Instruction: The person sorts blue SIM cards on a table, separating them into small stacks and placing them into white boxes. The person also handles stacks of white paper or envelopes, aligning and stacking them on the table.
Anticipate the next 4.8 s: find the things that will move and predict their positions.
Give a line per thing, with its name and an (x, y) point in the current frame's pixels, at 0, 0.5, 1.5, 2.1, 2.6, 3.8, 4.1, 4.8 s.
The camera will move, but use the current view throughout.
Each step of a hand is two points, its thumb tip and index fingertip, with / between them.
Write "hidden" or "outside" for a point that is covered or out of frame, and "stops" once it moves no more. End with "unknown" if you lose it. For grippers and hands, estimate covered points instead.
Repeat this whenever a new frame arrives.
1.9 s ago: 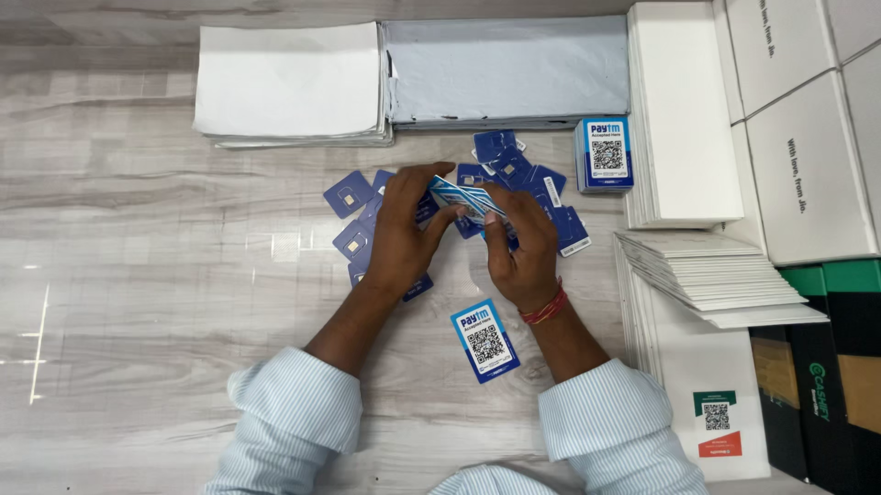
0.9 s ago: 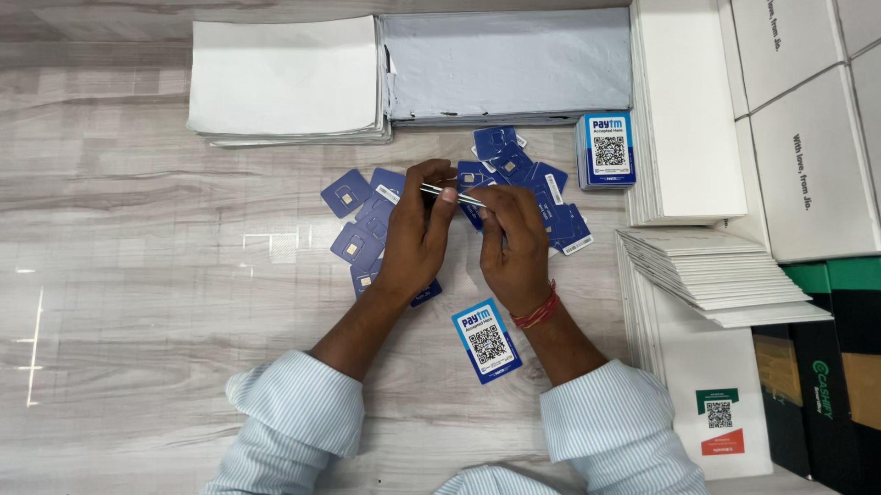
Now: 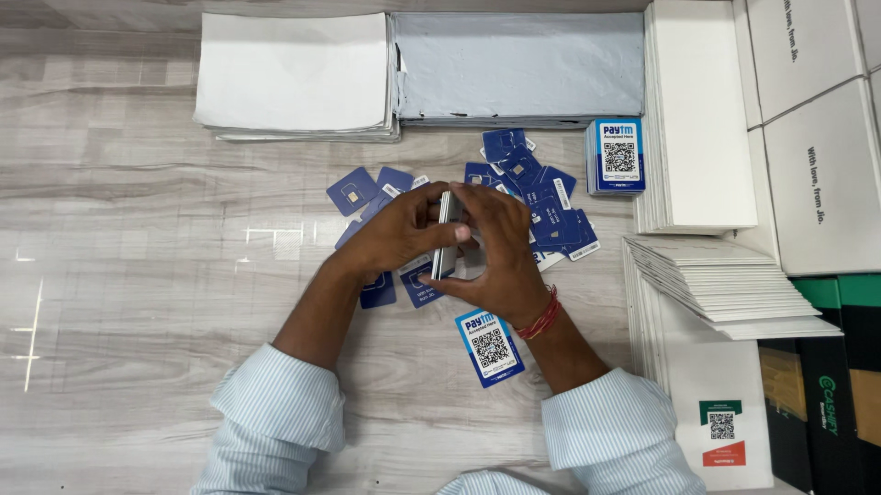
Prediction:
bunch of Paytm QR cards: (445, 234) (494, 204) (629, 153) (619, 152) stops
bunch of Paytm QR cards: hidden hidden hidden hidden hidden (463, 221) (415, 186) (415, 209)
left hand: (471, 232)/(467, 193) (501, 201)/(481, 192) (620, 192)/(590, 175) (544, 208)/(536, 164) (422, 238)/(400, 194) (454, 208)/(455, 165) (409, 176)/(417, 163) (419, 198)/(366, 120)
right hand: (422, 289)/(455, 190) (454, 264)/(535, 172) (602, 213)/(602, 215) (549, 225)/(559, 208) (476, 276)/(535, 213) (472, 255)/(471, 232) (516, 247)/(492, 211) (461, 290)/(528, 229)

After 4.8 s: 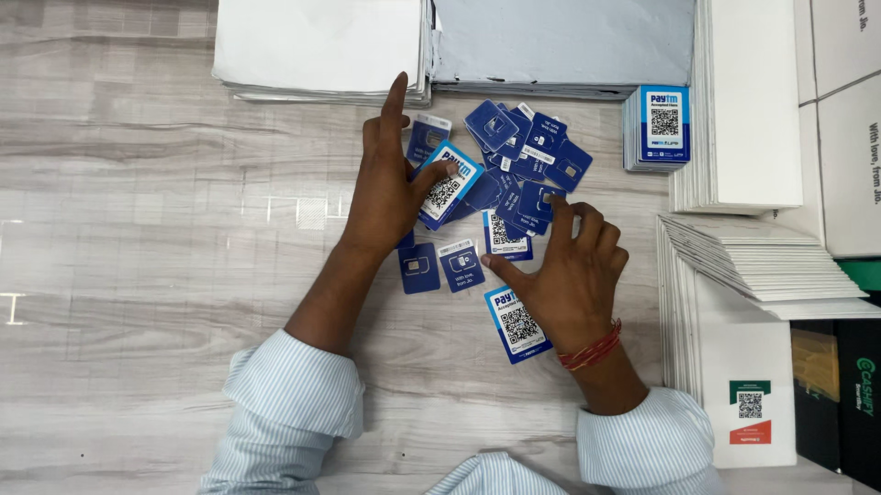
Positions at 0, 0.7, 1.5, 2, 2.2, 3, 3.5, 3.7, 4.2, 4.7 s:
bunch of Paytm QR cards: (443, 183) (443, 171) (418, 186) (429, 185) (434, 182) (474, 184) (487, 162) (497, 163) (657, 135) (658, 121)
single Paytm QR card: (519, 323) (519, 323) (523, 300) (545, 251) (552, 231) hidden hidden hidden hidden hidden
left hand: (448, 172)/(394, 88) (426, 154)/(423, 155) (435, 151)/(441, 143) (418, 144)/(440, 142) (413, 139)/(443, 139) (482, 190)/(488, 157) (475, 177)/(461, 156) (481, 169)/(477, 160) (642, 127)/(611, 127) (652, 142)/(622, 122)
right hand: (488, 267)/(559, 204) (532, 261)/(546, 213) (512, 314)/(541, 256) (530, 279)/(578, 216) (548, 264)/(565, 233) (477, 196)/(492, 153) (503, 172)/(508, 168) (514, 168)/(516, 164) (642, 169)/(648, 160) (614, 179)/(644, 164)

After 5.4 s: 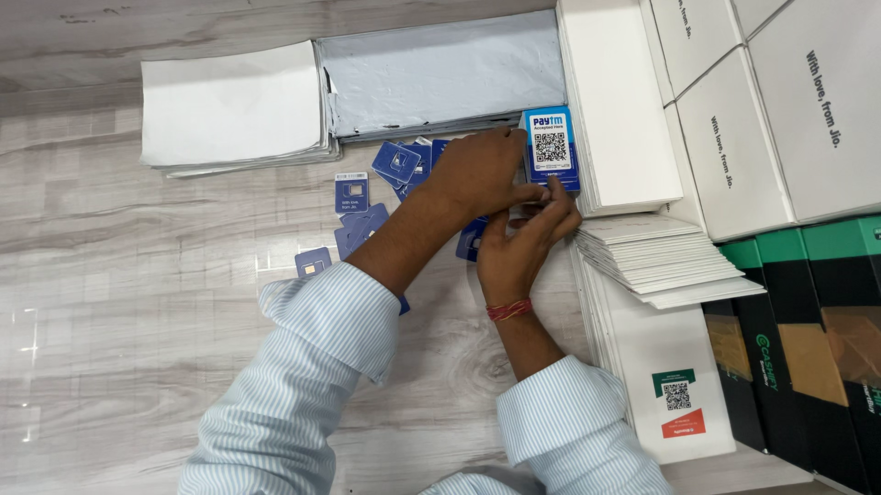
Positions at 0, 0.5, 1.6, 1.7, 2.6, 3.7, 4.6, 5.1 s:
bunch of blue SIM cards: hidden hidden (415, 215) (397, 226) (402, 221) (417, 200) (409, 201) (417, 205)
left hand: (542, 195)/(512, 151) (539, 182)/(517, 146) (406, 242)/(400, 206) (373, 259)/(332, 209) (396, 244)/(389, 198) (389, 208)/(384, 192) (369, 208)/(380, 183) (396, 223)/(397, 172)
right hand: (502, 210)/(555, 175) (502, 207)/(561, 172) (451, 222)/(463, 192) (432, 229)/(455, 191) (397, 244)/(407, 197) (423, 207)/(435, 180) (420, 208)/(420, 192) (419, 212)/(413, 190)

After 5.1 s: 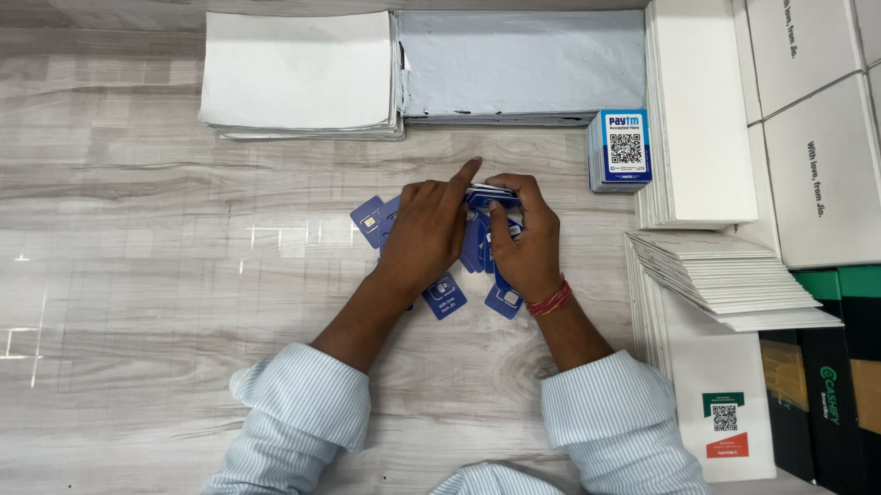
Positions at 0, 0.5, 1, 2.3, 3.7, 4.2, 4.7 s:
left hand: (463, 210)/(474, 158) (466, 208)/(481, 173) (460, 200)/(473, 175) (459, 211)/(476, 187) (468, 205)/(465, 161) (485, 218)/(466, 164) (480, 218)/(487, 172)
right hand: (491, 201)/(490, 179) (492, 200)/(498, 172) (511, 191)/(509, 186) (498, 197)/(496, 179) (496, 200)/(494, 180) (484, 202)/(486, 189) (517, 200)/(514, 190)

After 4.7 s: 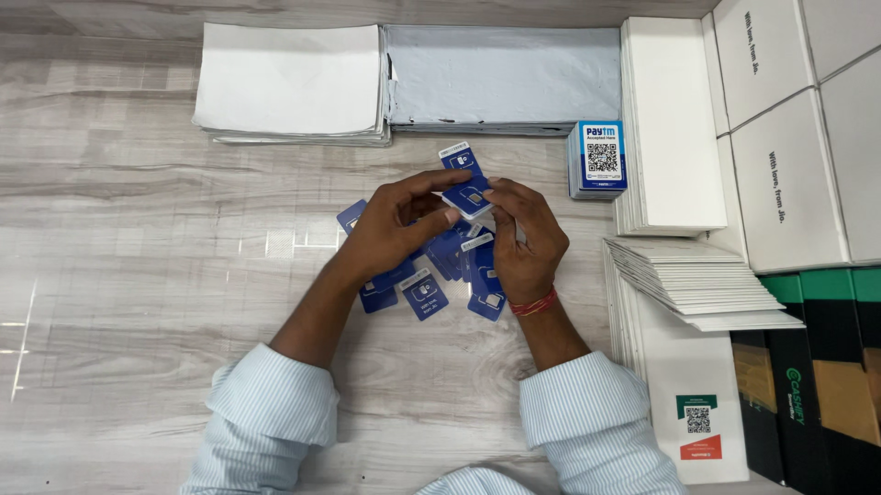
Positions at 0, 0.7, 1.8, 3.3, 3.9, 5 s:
bunch of blue SIM cards: (469, 198) (510, 172) (561, 151) stops
bunch of blue SIM cards: hidden hidden (483, 253) (467, 247) (476, 193) (469, 195)
left hand: (458, 217)/(466, 174) (517, 204)/(492, 169) (520, 169)/(518, 150) (458, 280)/(460, 220) (439, 192)/(435, 176) (444, 208)/(460, 171)
right hand: (495, 201)/(491, 191) (552, 201)/(561, 182) (522, 228)/(532, 217) (472, 284)/(496, 225) (496, 187)/(504, 182) (473, 203)/(473, 183)

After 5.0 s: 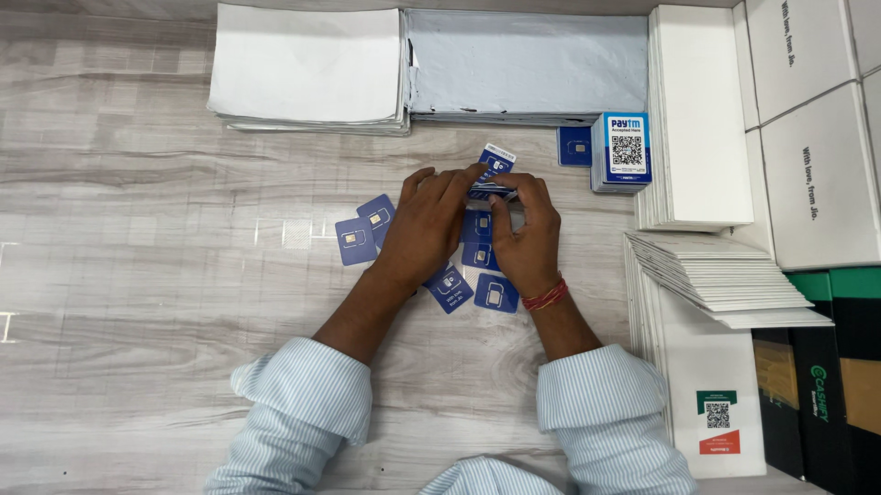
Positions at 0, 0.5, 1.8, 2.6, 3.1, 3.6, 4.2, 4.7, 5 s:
bunch of blue SIM cards: (490, 190) (493, 191) (486, 190) (503, 178) (581, 154) stops
loose blue SIM cards: (447, 258) (447, 258) (447, 258) (447, 258) (447, 258) (447, 258) (447, 258) (468, 255) (458, 259)
left hand: (464, 203)/(483, 165) (459, 195)/(470, 163) (462, 199)/(474, 168) (502, 209)/(492, 147) (557, 175)/(572, 131) (567, 183)/(551, 162) (571, 178)/(550, 154) (457, 257)/(438, 184) (455, 261)/(431, 202)
right hand: (493, 198)/(495, 178) (498, 197)/(498, 176) (506, 203)/(512, 167) (509, 195)/(522, 191) (608, 185)/(613, 184) (611, 185)/(617, 185) (605, 184)/(610, 184) (502, 229)/(524, 192) (485, 291)/(499, 224)

